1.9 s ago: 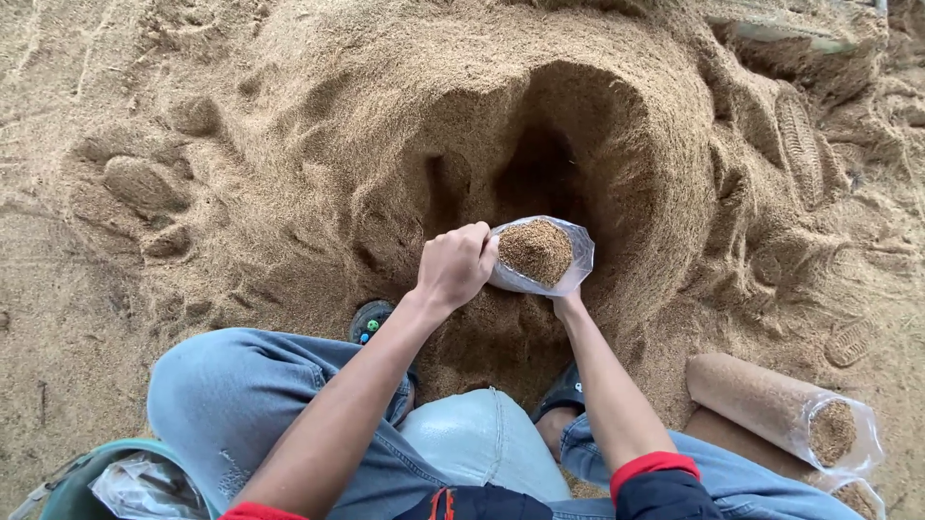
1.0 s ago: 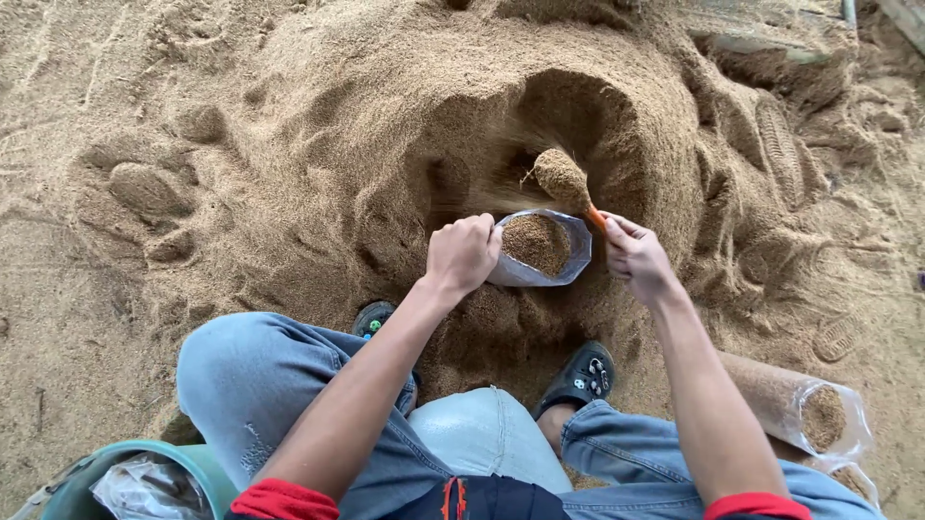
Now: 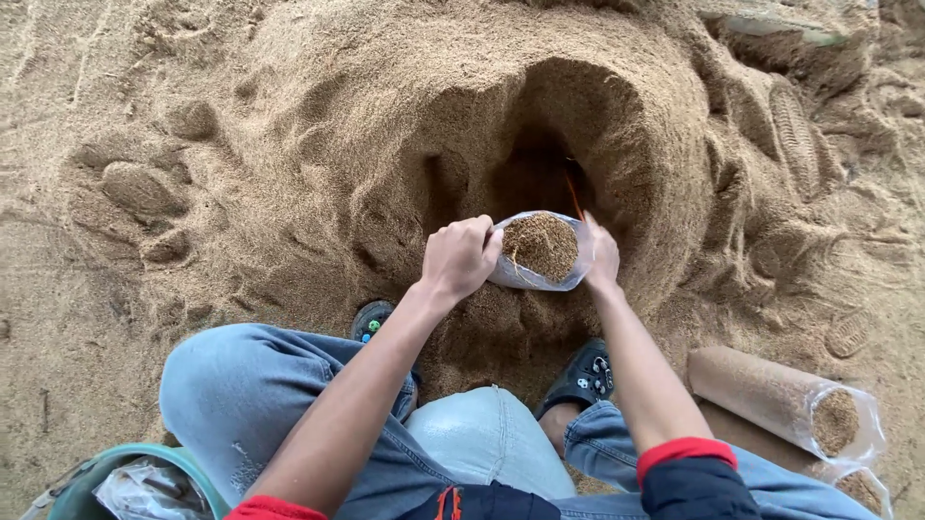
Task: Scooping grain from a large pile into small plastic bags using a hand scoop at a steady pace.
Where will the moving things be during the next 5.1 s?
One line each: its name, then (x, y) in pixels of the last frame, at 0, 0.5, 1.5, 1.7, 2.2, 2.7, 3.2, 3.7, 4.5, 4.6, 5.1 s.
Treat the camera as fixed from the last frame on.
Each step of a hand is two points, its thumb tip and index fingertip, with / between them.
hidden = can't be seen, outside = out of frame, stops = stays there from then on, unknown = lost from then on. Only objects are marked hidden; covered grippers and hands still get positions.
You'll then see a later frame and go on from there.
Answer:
orange plastic scoop: (572, 191) (546, 197) (585, 226) (610, 180) (553, 192) (517, 200) (589, 207) (591, 202) (556, 253) (555, 254) (543, 261)
left hand: (500, 233)/(487, 245) (504, 238)/(482, 251) (502, 255)/(513, 223) (503, 255)/(512, 221) (503, 262)/(512, 235) (508, 260)/(518, 232) (504, 255)/(510, 225) (505, 256)/(508, 226) (503, 258)/(512, 219) (499, 255)/(511, 217) (519, 244)/(515, 213)
right hand: (580, 226)/(583, 210) (567, 223)/(568, 228) (636, 256)/(623, 251) (647, 235)/(637, 216) (565, 259)/(566, 262) (571, 248)/(564, 251) (639, 229)/(615, 227) (653, 242)/(638, 231) (606, 288)/(587, 285) (610, 288)/(591, 282) (596, 290)/(579, 289)

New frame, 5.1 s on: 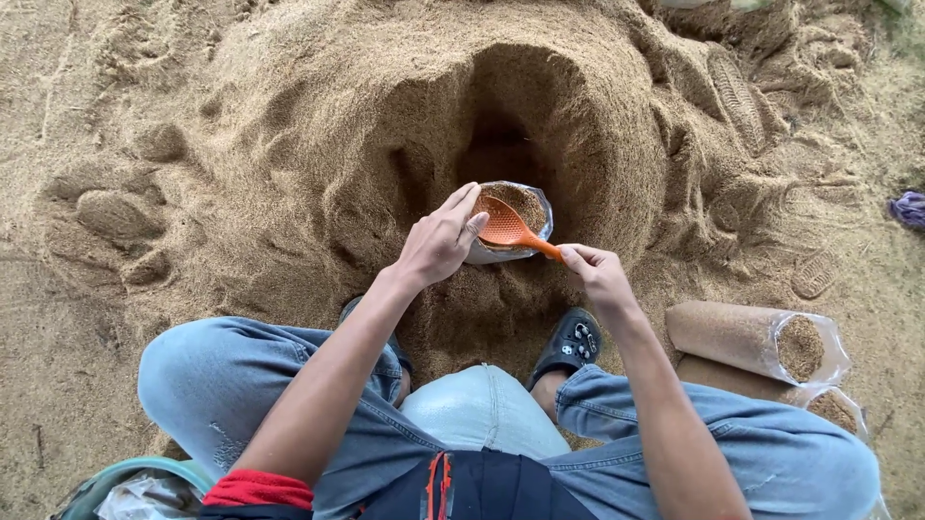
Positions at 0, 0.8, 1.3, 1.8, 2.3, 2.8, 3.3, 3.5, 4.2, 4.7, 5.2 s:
orange plastic scoop: (512, 230) (529, 232) (521, 235) (515, 231) (515, 231) (525, 221) (534, 228) (530, 223) (535, 162) (500, 187) (492, 180)
left hand: (485, 213)/(479, 187) (478, 222)/(478, 187) (472, 229)/(478, 190) (486, 212)/(482, 190) (480, 209)/(481, 189) (479, 208)/(481, 189) (481, 210)/(481, 191) (482, 210)/(482, 190) (474, 198)/(457, 214) (479, 203)/(469, 209) (472, 193)/(451, 197)
right hand: (564, 251)/(548, 252) (584, 250)/(571, 256) (579, 253)/(566, 251) (566, 251)/(556, 254) (566, 248)/(555, 252) (577, 245)/(566, 246) (587, 247)/(577, 247) (585, 245)/(577, 247) (554, 193)/(552, 188) (537, 176)/(535, 175) (525, 187)/(519, 193)

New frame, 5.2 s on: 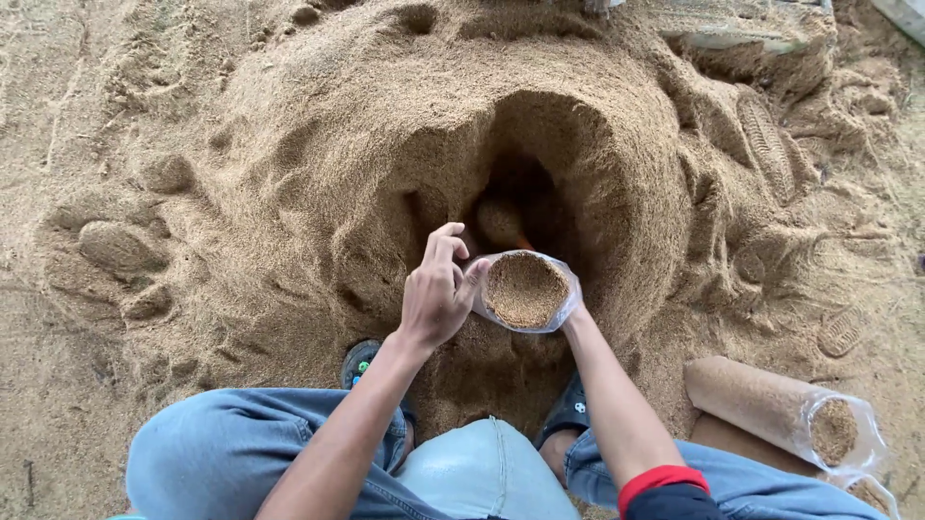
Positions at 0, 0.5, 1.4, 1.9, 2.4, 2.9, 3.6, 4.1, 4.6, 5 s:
orange plastic scoop: (507, 228) (561, 239) (545, 230) (538, 226) (584, 245) (553, 268) (536, 282) (552, 289) (567, 243) (622, 218)
clear plastic bag of grain: (526, 290) (521, 296) (519, 291) (523, 292) (526, 291) (526, 286) (526, 292) (525, 291) (526, 287) (564, 288)
left hand: (488, 263)/(465, 260) (491, 263)/(466, 263) (480, 274)/(459, 274) (490, 276)/(472, 276) (496, 287)/(475, 290) (491, 283)/(477, 289) (478, 273)/(473, 283) (476, 277)/(468, 286) (499, 281)/(475, 292) (521, 263)/(504, 269)
right hand: (542, 238)/(534, 243) (625, 249)/(610, 262) (549, 260)/(546, 248) (595, 247)/(582, 248) (657, 280)/(643, 276) (615, 307)/(600, 315) (600, 312)/(585, 319) (622, 315)/(609, 319) (567, 284)/(577, 291) (626, 282)/(619, 295)

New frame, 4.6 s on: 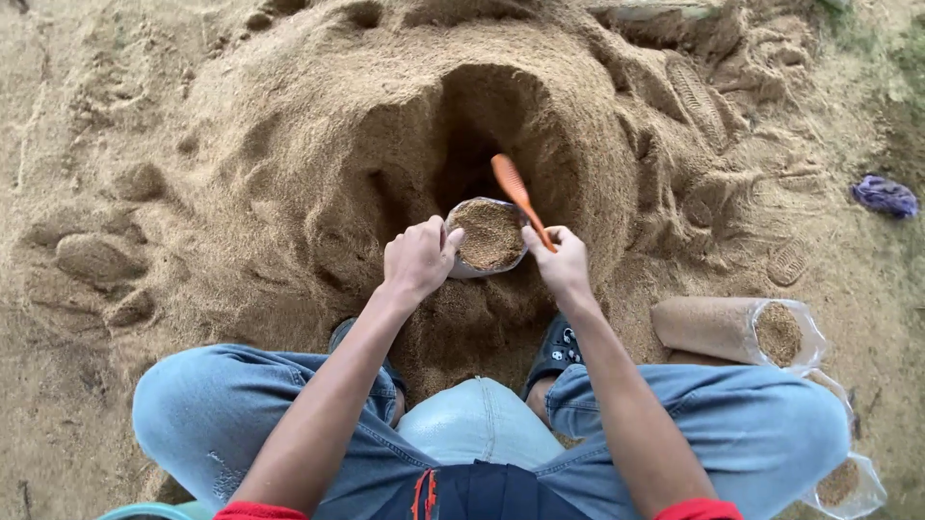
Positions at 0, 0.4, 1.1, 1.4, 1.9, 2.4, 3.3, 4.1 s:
orange plastic scoop: (517, 195) (558, 160) outside (762, 231) (745, 248) (779, 237) (331, 183) (122, 482)
clear plastic bag of grain: (486, 238) (510, 226) (774, 245) (710, 259) (707, 269) (726, 266) hidden hidden
crumpled clear plastic bag: hidden hidden hidden hidden hidden hidden (59, 478) outside
left hand: (459, 233)/(439, 247) (473, 207)/(460, 218) (759, 196)/(750, 207) (711, 216)/(701, 228) (698, 239)/(685, 242) (730, 242)/(700, 239) (320, 219)/(285, 177) (135, 504)/(119, 515)
right hand: (522, 231)/(534, 239) (571, 218)/(566, 232) (885, 265)/(887, 284) (769, 276)/(767, 294) (760, 295)/(760, 305) (783, 271)/(794, 284) (400, 218)/(412, 220) (179, 458)/(187, 452)

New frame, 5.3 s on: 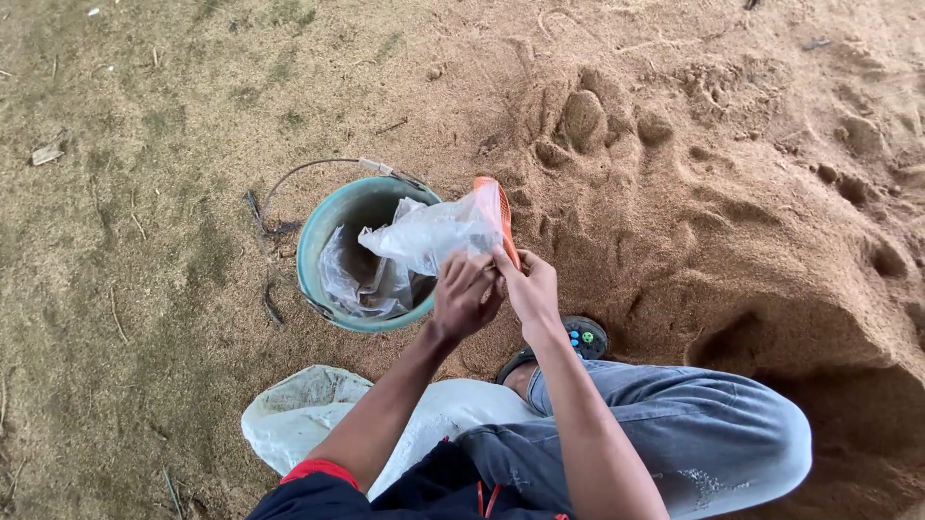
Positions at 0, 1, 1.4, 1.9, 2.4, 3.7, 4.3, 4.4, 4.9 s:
orange plastic scoop: (500, 221) (756, 199) outside (889, 497) outside (802, 444) (707, 448) (694, 438) (748, 419)
crumpled clear plastic bag: (434, 234) (717, 264) outside (866, 481) outside (900, 418) (879, 364) (810, 325) (766, 328)
left hand: (497, 279)/(498, 280) (660, 244)/(667, 220) (855, 409)/(880, 396) (839, 488)/(814, 463) (809, 409)/(807, 406) (795, 354)/(806, 348) (778, 320)/(806, 316) (750, 328)/(764, 325) (733, 351)/(760, 345)
right hand: (490, 249)/(491, 258) (700, 263)/(690, 274) outside/(910, 473) (820, 491)/(811, 496) (873, 517)/outside (775, 461)/(752, 467) (695, 459)/(686, 457) (690, 445)/(679, 443) (743, 442)/(716, 454)

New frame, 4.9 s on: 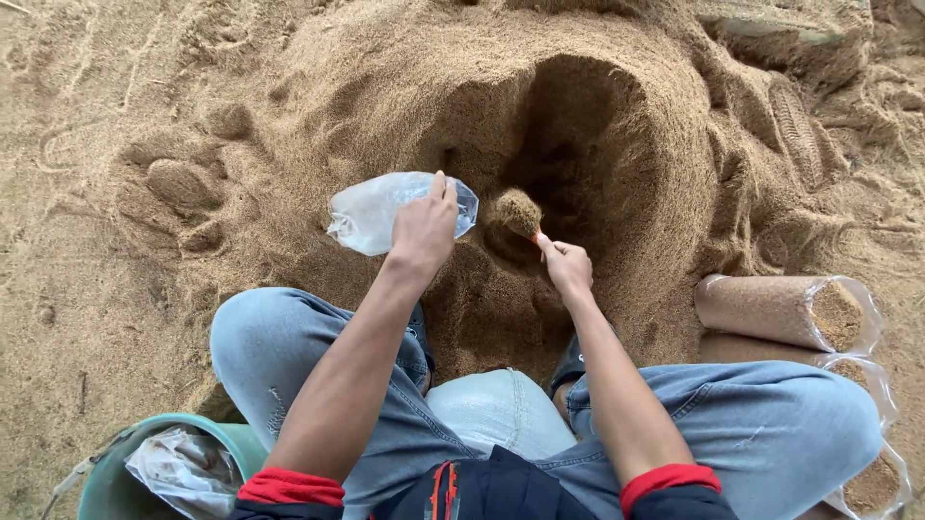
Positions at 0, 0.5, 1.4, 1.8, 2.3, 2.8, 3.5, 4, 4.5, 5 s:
orange plastic scoop: (523, 220) (487, 230) (580, 225) (546, 246) (527, 246) (490, 213) (567, 259) (519, 246) (489, 214) (529, 184)
left hand: (435, 223)/(446, 190) (462, 232)/(475, 182) (433, 237)/(432, 210) (447, 241)/(435, 216) (445, 226)/(442, 185) (447, 227)/(448, 180) (438, 238)/(434, 185) (429, 244)/(427, 188) (441, 241)/(431, 184) (429, 240)/(424, 182)
right hand: (538, 238)/(539, 263) (493, 236)/(502, 252) (577, 248)/(568, 254) (558, 273)/(555, 269) (555, 266)/(549, 278) (526, 230)/(521, 241) (583, 287)/(580, 281) (546, 260)/(546, 264) (529, 229)/(525, 238) (565, 226)/(556, 214)

